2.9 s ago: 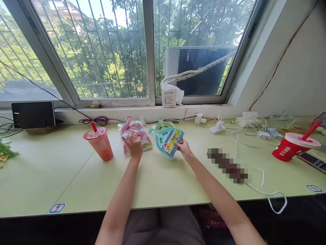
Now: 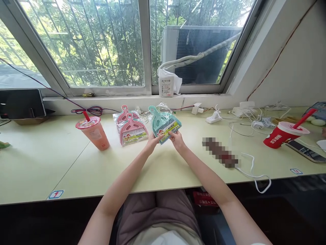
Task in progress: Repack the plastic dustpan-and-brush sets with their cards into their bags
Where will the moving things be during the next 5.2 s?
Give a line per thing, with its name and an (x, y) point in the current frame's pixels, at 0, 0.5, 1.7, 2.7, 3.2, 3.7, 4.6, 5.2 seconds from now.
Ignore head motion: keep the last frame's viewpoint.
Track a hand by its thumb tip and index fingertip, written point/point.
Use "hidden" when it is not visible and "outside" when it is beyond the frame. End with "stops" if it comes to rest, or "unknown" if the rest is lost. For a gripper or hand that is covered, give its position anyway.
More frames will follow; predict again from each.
teal dustpan-and-brush set with card: (165, 125) (165, 125) (166, 124) (159, 121) (166, 128) (166, 128) (168, 129) (171, 123)
clear plastic bag: (165, 121) (164, 122) (166, 122) (160, 123) (166, 130) (166, 129) (168, 130) (170, 124)
left hand: (165, 135)/(162, 129) (165, 134)/(162, 129) (167, 134)/(163, 130) (152, 131)/(151, 128) (160, 136)/(159, 133) (158, 136)/(159, 136) (165, 138)/(163, 135) (161, 128)/(162, 129)
right hand: (168, 131)/(171, 129) (169, 131)/(172, 128) (170, 130)/(173, 126) (176, 128)/(173, 125) (179, 140)/(175, 124) (177, 128)/(175, 129) (178, 131)/(176, 128) (179, 129)/(180, 128)

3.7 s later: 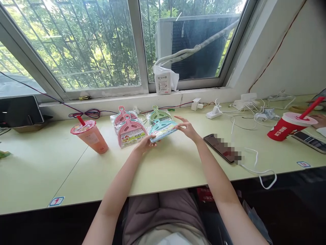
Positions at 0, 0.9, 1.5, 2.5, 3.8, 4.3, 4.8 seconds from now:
teal dustpan-and-brush set with card: (164, 128) (166, 128) (169, 122) (159, 118) stops
clear plastic bag: (164, 129) (166, 129) (169, 123) (159, 118) (161, 120) stops
left hand: (156, 136)/(157, 136) (163, 138)/(162, 135) (160, 128)/(160, 129) (151, 126)/(147, 121) (167, 135)/(167, 129) (163, 133)/(162, 127) (160, 138)/(163, 135)
right hand: (175, 127)/(173, 128) (176, 130)/(174, 127) (178, 128)/(179, 126) (169, 122)/(171, 118) (206, 141)/(215, 135) (204, 139)/(213, 136) (166, 132)/(165, 127)

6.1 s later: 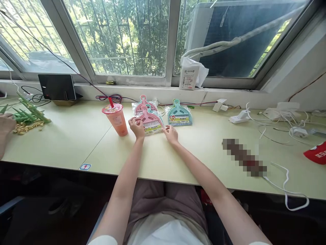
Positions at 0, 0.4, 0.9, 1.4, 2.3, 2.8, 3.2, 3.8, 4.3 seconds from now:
pink dustpan: (150, 122) (149, 126) (172, 122) (167, 120) (171, 120) (168, 120) (174, 123) (187, 116) (178, 118)
pink brush with white bristles: (150, 120) (149, 123) (171, 119) (166, 118) (170, 118) (167, 117) (172, 121) (186, 114) (177, 115)
yellow-green printed card: (153, 128) (152, 133) (174, 129) (170, 128) (178, 127) (177, 124) (180, 125) (190, 121) (185, 122)
clear plastic bag: (151, 124) (149, 128) (173, 124) (168, 122) (174, 122) (168, 117) (149, 116) (145, 110) (151, 115)
left hand: (139, 122)/(140, 119) (146, 120)/(145, 120) (156, 119)/(155, 116) (165, 124)/(163, 118) (169, 129)/(168, 123) (155, 117)/(157, 119) (140, 118)/(144, 118) (143, 118)/(149, 118) (163, 122)/(172, 128)
right hand: (162, 128)/(164, 127) (157, 132)/(160, 127) (187, 122)/(186, 119) (176, 129)/(174, 126) (180, 125)/(181, 126) (177, 124)/(179, 126) (182, 124)/(184, 125) (193, 121)/(193, 124) (187, 121)/(188, 123)

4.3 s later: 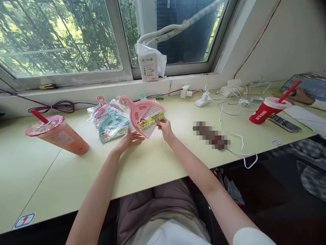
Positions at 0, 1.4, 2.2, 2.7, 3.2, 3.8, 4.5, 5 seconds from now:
pink dustpan: (146, 116) (140, 124) (142, 129) (143, 132) (149, 141) (148, 142) (150, 143) (151, 143)
pink brush with white bristles: (144, 114) (143, 121) (154, 120) (144, 131) (149, 135) (148, 136) (149, 139) (150, 139)
yellow-green printed card: (151, 120) (179, 123) stops
left hand: (128, 126)/(142, 129) (139, 133)/(138, 128) unknown
right hand: (154, 118)/(157, 120) (140, 128)/(143, 125) (156, 115)/(153, 117) (144, 126)/(145, 126) (146, 124)/(148, 120) (148, 126)/(149, 124) (149, 128)/(150, 128) (148, 129)/(150, 128)

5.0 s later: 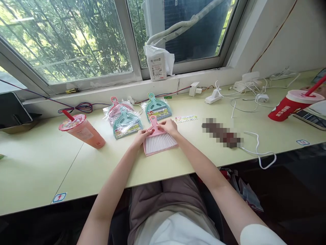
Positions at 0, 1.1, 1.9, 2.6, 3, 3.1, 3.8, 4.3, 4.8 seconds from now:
pink dustpan: (159, 140) (159, 141) (151, 123) (152, 118) (151, 119) (151, 120) (148, 119) (154, 117) (151, 120)
pink brush with white bristles: (158, 135) (158, 137) (149, 121) (149, 117) (148, 118) (148, 119) (145, 117) (151, 115) (149, 118)
yellow-green printed card: (186, 118) (186, 118) (185, 118) (151, 117) (155, 123) (156, 122) (150, 125) (156, 121) (156, 124)
left hand: (154, 131)/(155, 131) (154, 129)/(155, 134) (144, 125)/(145, 124) (146, 125)/(146, 122) (145, 126)/(145, 124) (146, 127)/(145, 124) (146, 127)/(141, 120) (132, 127)/(136, 120) (127, 127)/(133, 124)

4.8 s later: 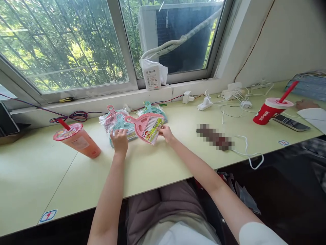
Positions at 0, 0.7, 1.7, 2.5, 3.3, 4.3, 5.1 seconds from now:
pink dustpan: (149, 127) (149, 129) (150, 128) (142, 130) (146, 121) (151, 118) (144, 122)
pink brush with white bristles: (146, 125) (147, 128) (147, 127) (140, 128) (144, 119) (149, 116) (142, 120)
yellow-green printed card: (154, 130) (154, 131) (154, 130) (147, 135) (150, 129) (155, 125) (149, 127)
clear plastic bag: (120, 125) (120, 129) (120, 123) (129, 118) (144, 117) (151, 118) (145, 124)
left hand: (124, 134)/(131, 131) (131, 135)/(128, 129) (123, 130)/(125, 130) (135, 133)/(133, 131) (143, 132)/(147, 127) (148, 132)/(147, 126) (144, 132)/(141, 127)
right hand: (154, 127)/(156, 126) (156, 129)/(157, 127) (156, 129)/(157, 127) (148, 133)/(150, 130) (153, 127)/(155, 125) (157, 124)/(158, 123) (153, 124)/(152, 128)

